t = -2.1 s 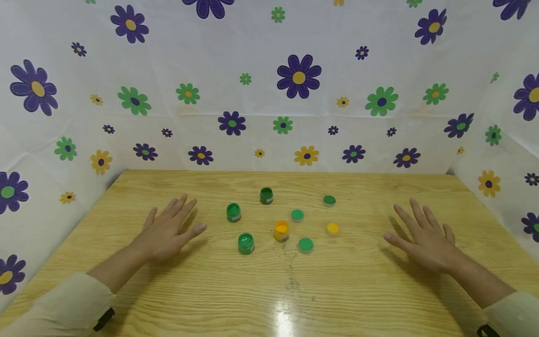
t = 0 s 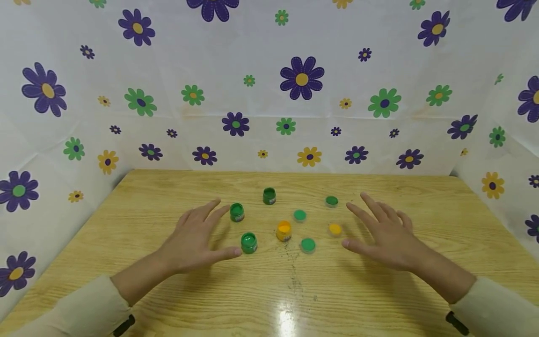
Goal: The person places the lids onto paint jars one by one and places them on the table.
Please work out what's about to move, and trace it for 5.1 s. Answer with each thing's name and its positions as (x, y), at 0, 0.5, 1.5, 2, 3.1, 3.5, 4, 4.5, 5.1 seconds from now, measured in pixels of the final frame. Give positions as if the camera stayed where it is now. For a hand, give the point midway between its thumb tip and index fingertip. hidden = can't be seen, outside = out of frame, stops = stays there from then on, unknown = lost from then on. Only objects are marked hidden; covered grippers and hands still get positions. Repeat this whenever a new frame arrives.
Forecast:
green paint jar: (249, 243) (249, 243) (249, 243) (249, 242) (262, 251) (274, 258) (286, 262) (292, 261) (290, 259)
green jar lid: (308, 245) (308, 245) (308, 245) (308, 245) (305, 244) (301, 244) (296, 252) (302, 244) (297, 249)
left hand: (229, 222) (232, 226) (246, 237) (245, 241) (255, 250) (264, 256) (279, 260) (285, 260) (283, 257)
right hand: (332, 219) (316, 224) (297, 235) (295, 240) (294, 241) (290, 242) (287, 249) stops

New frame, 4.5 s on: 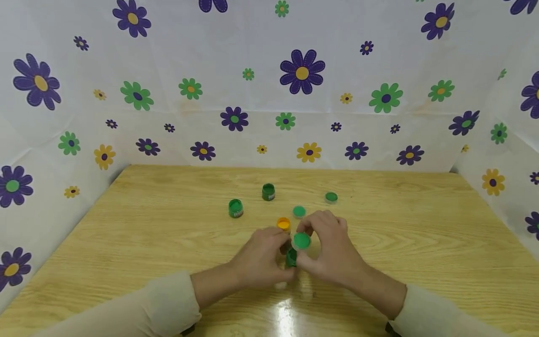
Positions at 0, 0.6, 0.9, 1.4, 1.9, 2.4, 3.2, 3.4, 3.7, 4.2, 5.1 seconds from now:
green jar lid: (302, 242) (297, 246) (295, 245) stops

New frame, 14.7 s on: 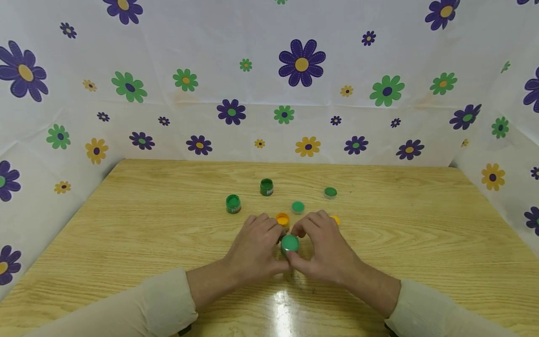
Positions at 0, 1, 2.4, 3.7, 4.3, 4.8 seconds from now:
green paint jar: (288, 249) (288, 250) (289, 252) (343, 244) (375, 218) (383, 207)
green jar lid: (290, 242) (290, 243) (291, 246) (344, 239) (377, 212) (386, 203)
left hand: (280, 246) (280, 245) (280, 250) (271, 220) stops
right hand: (282, 241) (281, 240) (284, 244) (332, 237) (362, 212) (371, 203)

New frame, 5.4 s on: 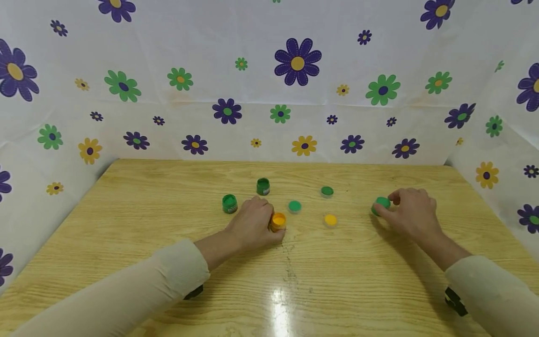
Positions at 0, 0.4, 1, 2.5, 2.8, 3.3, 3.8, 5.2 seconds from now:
yellow paint jar: (279, 222) (279, 224) (281, 224) (284, 228) stops
yellow jar lid: (330, 220) (330, 220) (330, 220) (298, 228) (290, 228) (291, 225) (289, 226) (287, 223)
left hand: (267, 224) (268, 225) (269, 225) (274, 230) stops
right hand: (367, 200) (355, 199) (327, 214) (286, 225) (281, 226) (280, 223) (279, 225) (280, 221)

